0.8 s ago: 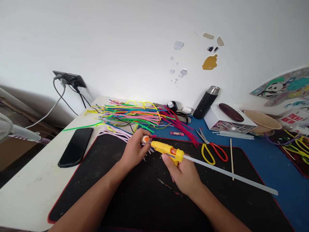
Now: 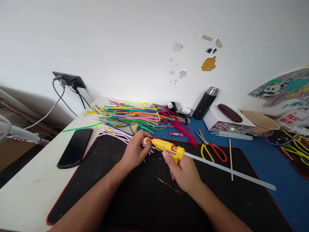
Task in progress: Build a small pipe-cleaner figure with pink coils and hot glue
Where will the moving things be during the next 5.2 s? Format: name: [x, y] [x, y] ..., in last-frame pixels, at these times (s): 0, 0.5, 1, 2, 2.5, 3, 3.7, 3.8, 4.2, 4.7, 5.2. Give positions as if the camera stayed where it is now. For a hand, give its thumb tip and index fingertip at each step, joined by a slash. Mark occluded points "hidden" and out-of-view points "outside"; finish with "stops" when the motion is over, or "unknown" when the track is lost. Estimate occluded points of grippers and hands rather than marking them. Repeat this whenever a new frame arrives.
yellow hot glue gun: [168, 148] [168, 148] [169, 148] [167, 152] [178, 147] [163, 157] [161, 161] stops
cream pipe-cleaner figure: [146, 141] [147, 142] [147, 142] [145, 140] [135, 133] [136, 132] [144, 138] [145, 139] [147, 138] [151, 139] [153, 140]
coiled pink pipe cleaner: hidden hidden hidden hidden [144, 129] [146, 130] [155, 140] [155, 141] [157, 141] stops
left hand: [149, 142]/[151, 139] [149, 143]/[151, 140] [150, 141]/[151, 140] [149, 140]/[150, 139] [145, 131]/[141, 132] [146, 130]/[143, 132] [156, 138]/[151, 140] [157, 139]/[152, 141] [153, 144]/[151, 136] [157, 142]/[156, 138] [157, 144]/[157, 138]
right hand: [164, 151]/[165, 164] [163, 150]/[165, 164] [164, 150]/[168, 165] [162, 155]/[165, 170] [171, 149]/[172, 157] [168, 164]/[166, 157] [157, 141]/[155, 142] [156, 141]/[156, 142] [158, 138]/[158, 142] [157, 138]/[158, 144] [160, 138]/[161, 146]

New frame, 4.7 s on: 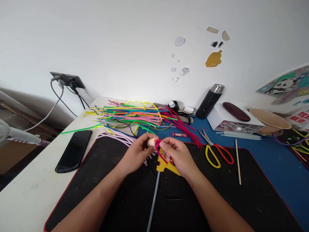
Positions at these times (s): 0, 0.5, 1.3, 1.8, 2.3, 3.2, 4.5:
cream pipe-cleaner figure: [152, 142] [154, 143] [154, 144] [155, 144] [155, 144] [155, 145] [157, 149]
left hand: [159, 145]/[157, 140] [158, 147]/[159, 140] [158, 148]/[160, 141] [158, 149]/[163, 139] [159, 149]/[161, 139] [159, 150]/[161, 143] [164, 154]/[164, 148]
right hand: [159, 141]/[160, 147] [162, 141]/[163, 149] [161, 142]/[164, 151] [160, 142]/[166, 152] [165, 140]/[167, 147] [160, 144]/[163, 147] [162, 145]/[160, 144]

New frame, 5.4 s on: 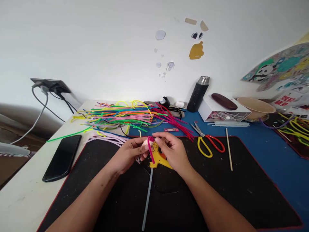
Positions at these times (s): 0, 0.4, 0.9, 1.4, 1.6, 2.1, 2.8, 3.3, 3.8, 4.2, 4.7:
coiled pink pipe cleaner: [150, 142] [150, 142] [150, 142] [150, 143] [149, 143] [149, 143] [148, 143] [149, 141] [147, 140] [147, 140] [145, 138]
left hand: [151, 146]/[155, 143] [151, 146]/[153, 143] [151, 145]/[154, 142] [151, 149]/[155, 148] [150, 150]/[154, 150] [150, 149]/[154, 149] [150, 149]/[154, 148] [150, 148]/[155, 146] [150, 144]/[152, 140] [151, 144]/[152, 140] [151, 141]/[150, 137]

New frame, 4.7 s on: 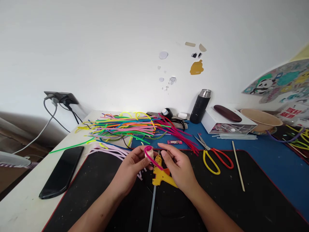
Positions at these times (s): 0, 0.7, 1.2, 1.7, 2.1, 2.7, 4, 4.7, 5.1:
cream pipe-cleaner figure: [149, 153] [152, 155] [151, 157] [152, 155] [154, 156] [152, 156] [157, 154] [154, 153] [154, 153]
coiled pink pipe cleaner: [148, 151] [150, 153] [152, 151] [153, 151] [154, 152] [155, 152] [157, 146] stops
left hand: [154, 155]/[154, 150] [156, 158]/[151, 153] [156, 159]/[149, 148] [155, 157]/[149, 149] [155, 159]/[151, 150] [157, 161]/[149, 144] [155, 159]/[149, 144] [154, 157]/[148, 144] [156, 158]/[149, 147]
right hand: [162, 151]/[156, 145] [153, 157]/[149, 155] [156, 156]/[150, 158] [152, 159]/[152, 158] [153, 160]/[155, 159] [154, 159]/[154, 156] [159, 156]/[156, 158] [158, 155]/[154, 154] [157, 155]/[154, 154]

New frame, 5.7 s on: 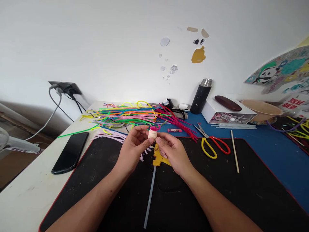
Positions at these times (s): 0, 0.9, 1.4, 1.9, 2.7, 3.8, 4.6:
cream pipe-cleaner figure: [153, 134] [153, 136] [154, 135] [152, 136] [151, 137] [152, 138] [151, 142]
coiled pink pipe cleaner: [154, 128] [154, 131] [156, 130] [154, 130] [154, 131] [156, 134] [155, 135]
left hand: [155, 138]/[149, 129] [155, 138]/[150, 129] [156, 138]/[152, 132] [155, 137]/[153, 133] [153, 135]/[151, 127] [153, 136]/[151, 130] [150, 138]/[152, 132]
right hand: [155, 137]/[152, 137] [154, 138]/[152, 140] [156, 137]/[153, 138] [155, 139]/[151, 137] [161, 134]/[159, 129] [160, 134]/[159, 139] [158, 136]/[157, 141]

